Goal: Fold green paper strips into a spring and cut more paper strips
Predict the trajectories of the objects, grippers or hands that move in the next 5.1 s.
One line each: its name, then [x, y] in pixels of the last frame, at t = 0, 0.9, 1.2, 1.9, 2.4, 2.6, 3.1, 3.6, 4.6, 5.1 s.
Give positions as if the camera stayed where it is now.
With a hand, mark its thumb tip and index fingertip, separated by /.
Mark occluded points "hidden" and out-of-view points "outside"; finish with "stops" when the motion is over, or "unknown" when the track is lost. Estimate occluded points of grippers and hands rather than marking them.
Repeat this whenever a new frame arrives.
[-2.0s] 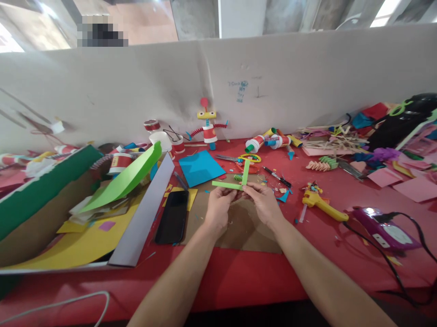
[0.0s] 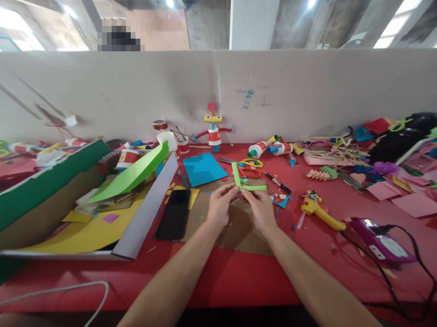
left hand: [240, 187]/[238, 184] [240, 192]/[238, 190] [235, 189]/[232, 189] [240, 195]/[232, 191] [239, 196]/[234, 193] [241, 196]/[233, 194] [239, 190]/[234, 187] [242, 192]/[238, 192] [246, 193]/[244, 191] [247, 195]/[245, 192]
right hand: [244, 190]/[240, 192] [242, 192]/[240, 193] [234, 199]/[235, 192] [235, 201]/[236, 197] [238, 198]/[238, 197] [239, 198]/[238, 198] [242, 191]/[238, 193] [245, 189]/[242, 190] stops

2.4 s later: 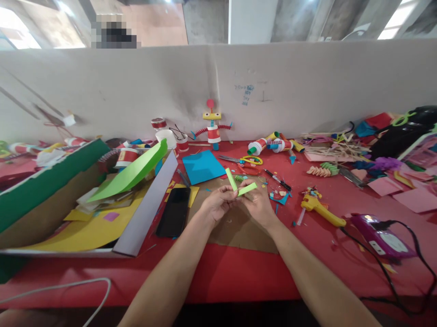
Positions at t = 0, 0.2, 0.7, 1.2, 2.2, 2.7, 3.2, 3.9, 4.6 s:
left hand: [239, 193]/[234, 190] [241, 193]/[233, 191] [238, 187]/[234, 185] [242, 189]/[238, 189] [246, 191]/[243, 188] [246, 192]/[244, 189] [243, 188]/[241, 186] [247, 195]/[246, 192] [247, 193]/[244, 191]
right hand: [237, 195]/[237, 195] [238, 195]/[238, 195] [242, 189]/[238, 190] [244, 186]/[241, 188] [246, 185]/[243, 189] [246, 185]/[244, 190] [244, 186]/[240, 186] [247, 184]/[247, 193] [247, 184]/[247, 193]

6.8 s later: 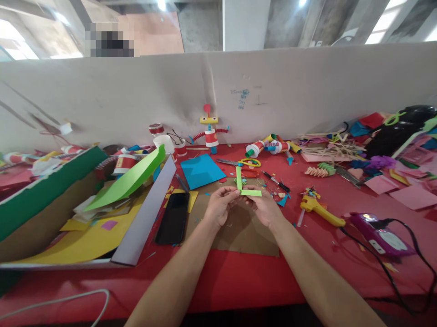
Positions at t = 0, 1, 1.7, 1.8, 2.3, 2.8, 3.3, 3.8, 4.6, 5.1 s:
left hand: [239, 192]/[235, 191] [239, 194]/[236, 189] [239, 192]/[236, 184] [240, 192]/[238, 186] [242, 196]/[237, 186] [242, 200]/[242, 196] [240, 198]/[241, 196] [240, 197]/[238, 188] [242, 194]/[243, 188] [242, 192]/[244, 187]

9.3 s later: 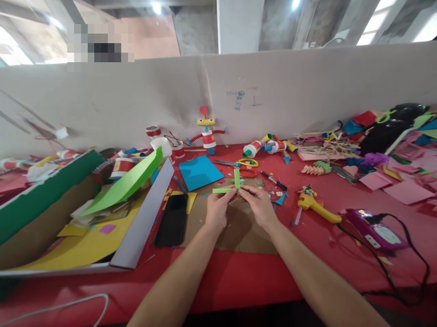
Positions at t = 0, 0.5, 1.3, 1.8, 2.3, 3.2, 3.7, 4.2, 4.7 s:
right hand: [240, 190]/[236, 185] [241, 189]/[238, 186] [241, 189]/[239, 187] [240, 192]/[238, 187] [238, 195]/[235, 192] [241, 189]/[237, 193] [242, 188]/[236, 192] [243, 186]/[241, 195] [237, 193]/[235, 188]

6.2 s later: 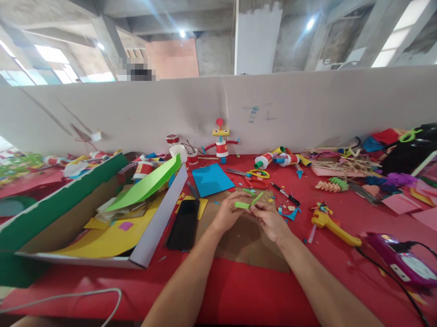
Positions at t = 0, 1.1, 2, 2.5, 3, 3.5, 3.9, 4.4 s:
green folded paper strips: [248, 204] [247, 199] [264, 237] [260, 243] [256, 244] [259, 242] [255, 240] [252, 240]
left hand: [250, 207]/[255, 210] [247, 200]/[246, 200] [254, 249]/[252, 242] [263, 255]/[261, 245] [260, 252]/[260, 248] [261, 250]/[258, 246] [259, 248]/[256, 242] [256, 252]/[252, 246]
right hand: [250, 206]/[248, 210] [252, 209]/[245, 203] [262, 242]/[262, 249] [262, 250]/[255, 246] [262, 252]/[257, 256] [263, 250]/[257, 253] [260, 247]/[252, 247] [256, 249]/[254, 236]

